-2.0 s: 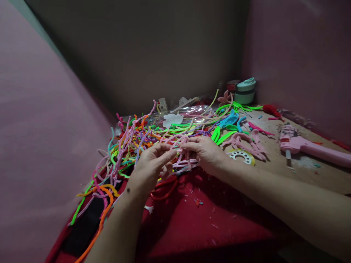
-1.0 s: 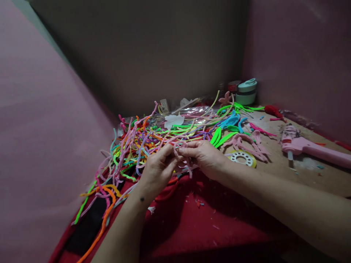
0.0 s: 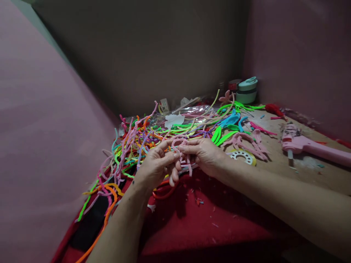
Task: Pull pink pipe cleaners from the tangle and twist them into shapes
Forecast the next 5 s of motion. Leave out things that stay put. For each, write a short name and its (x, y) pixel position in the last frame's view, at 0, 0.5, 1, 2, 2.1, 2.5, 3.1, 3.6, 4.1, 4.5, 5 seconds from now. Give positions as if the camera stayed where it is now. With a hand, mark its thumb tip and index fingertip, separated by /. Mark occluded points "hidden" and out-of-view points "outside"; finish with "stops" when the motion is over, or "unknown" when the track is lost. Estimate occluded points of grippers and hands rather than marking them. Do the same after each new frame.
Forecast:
light pink looped pipe cleaner: (182, 150) (183, 150) (185, 151) (184, 152) (184, 152) (179, 144) (175, 146) (176, 148) (178, 146) (177, 144) (182, 146)
left hand: (180, 155)/(182, 143) (181, 155)/(184, 138) (184, 164)/(183, 144) (184, 157)/(182, 161) (184, 158)/(182, 162) (178, 153)/(177, 153) (179, 154)/(177, 156) (181, 155)/(177, 156) (182, 155)/(181, 154) (181, 151)/(181, 150) (183, 152)/(184, 151)
right hand: (177, 148)/(178, 151) (179, 147)/(180, 149) (183, 146)/(184, 146) (182, 143)/(186, 152) (182, 144)/(186, 152) (180, 146)/(185, 153) (179, 144)/(183, 148) (183, 148)/(181, 151) (180, 150)/(181, 155) (179, 144)/(180, 151) (181, 144)/(184, 147)

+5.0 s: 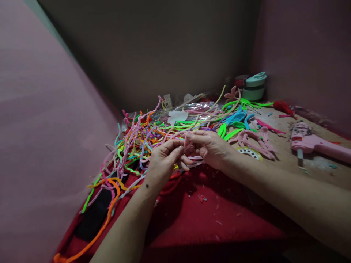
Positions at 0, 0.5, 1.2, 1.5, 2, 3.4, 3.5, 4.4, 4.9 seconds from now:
light pink looped pipe cleaner: (187, 142) (186, 146) (186, 145) (187, 141) (180, 151) (178, 150) (179, 150) (181, 147) (182, 148)
left hand: (188, 148)/(188, 147) (184, 152)/(185, 154) (184, 151)/(184, 155) (188, 149)/(185, 153) (182, 149)/(182, 149) (179, 144)/(178, 149) (180, 146)/(180, 149) (185, 146)/(179, 152) (186, 147)/(181, 154)
right hand: (186, 140)/(188, 143) (186, 139)/(189, 145) (188, 136)/(191, 140) (183, 143)/(184, 148) (177, 156)/(184, 165) (179, 157)/(182, 158) (179, 155)/(184, 155) (184, 152)/(186, 159) (186, 152)/(189, 159)

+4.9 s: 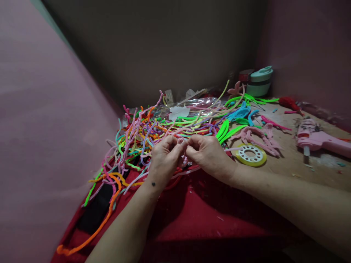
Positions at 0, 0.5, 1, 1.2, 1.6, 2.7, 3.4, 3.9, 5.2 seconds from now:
light pink looped pipe cleaner: (183, 143) (182, 144) (184, 150) (184, 153) (184, 149) (182, 152) (185, 153) (183, 152) (181, 147)
left hand: (188, 142)/(182, 150) (186, 141)/(182, 147) (185, 142)/(182, 144) (182, 140)/(180, 143) (180, 140)/(180, 140) (186, 147)/(184, 150) (184, 145)/(183, 152) (180, 138)/(181, 149) (184, 141)/(182, 144)
right hand: (188, 148)/(190, 155) (184, 147)/(186, 150) (181, 151)/(185, 157) (182, 150)/(186, 159) (180, 152)/(187, 158) (177, 157)/(186, 162) (182, 158)/(187, 161) (181, 157)/(188, 160) (181, 151)/(184, 156)

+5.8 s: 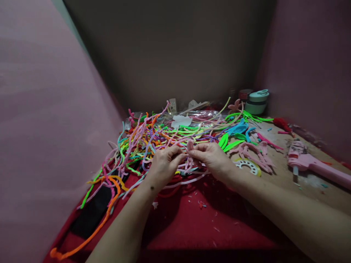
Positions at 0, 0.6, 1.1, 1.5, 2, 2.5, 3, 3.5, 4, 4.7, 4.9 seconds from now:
left hand: (188, 156)/(186, 161) (193, 153)/(192, 153) (194, 153)/(191, 154) (190, 153)/(191, 154) (190, 154)/(189, 158) (193, 150)/(187, 161) (193, 153)/(187, 161) (190, 149)/(187, 157) (190, 152)/(189, 153) stops
right hand: (187, 151)/(195, 161) (191, 147)/(190, 154) (191, 150)/(194, 155) (193, 156)/(192, 155) (191, 154)/(190, 155) (194, 147)/(193, 153) (193, 145)/(195, 153) (190, 145)/(190, 152) (190, 149)/(191, 153) (189, 150)/(194, 155) (190, 148)/(195, 153)

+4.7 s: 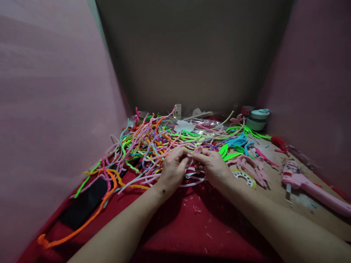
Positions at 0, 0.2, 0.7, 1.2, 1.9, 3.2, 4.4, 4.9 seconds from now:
light pink looped pipe cleaner: (196, 152) (197, 151) (196, 152) (196, 154) (191, 158) (188, 164) (196, 151) (199, 150)
left hand: (191, 157)/(192, 160) (192, 157)/(192, 157) (197, 159)/(193, 157) (193, 160)/(197, 161) (191, 158)/(191, 166) (192, 157)/(187, 158) (189, 152)/(186, 160) (199, 163)/(193, 171)
right hand: (192, 154)/(195, 159) (192, 153)/(196, 158) (192, 154)/(195, 159) (191, 154)/(196, 162) (190, 156)/(192, 160) (187, 166)/(192, 171) (194, 151)/(200, 161) (196, 148)/(199, 156)

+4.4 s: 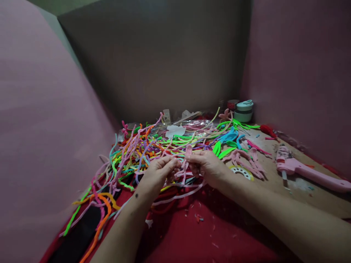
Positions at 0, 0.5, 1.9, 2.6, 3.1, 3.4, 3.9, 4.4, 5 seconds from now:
light pink looped pipe cleaner: (187, 157) (190, 155) (188, 157) (187, 158) (187, 162) (186, 162) (186, 164) (186, 164) (183, 172)
left hand: (180, 160)/(179, 169) (192, 170)/(187, 179) (196, 173)/(190, 175) (183, 160)/(183, 166) (186, 166)/(182, 170) (185, 166)/(181, 169) (185, 165)/(182, 170) (184, 170)/(185, 170) (183, 171)/(180, 180)
right hand: (185, 158)/(193, 166) (186, 154)/(192, 162) (185, 158)/(189, 166) (185, 158)/(191, 166) (185, 162)/(187, 166) (185, 163)/(188, 167) (186, 163)/(188, 168) (186, 161)/(190, 166) (182, 167)/(183, 173)

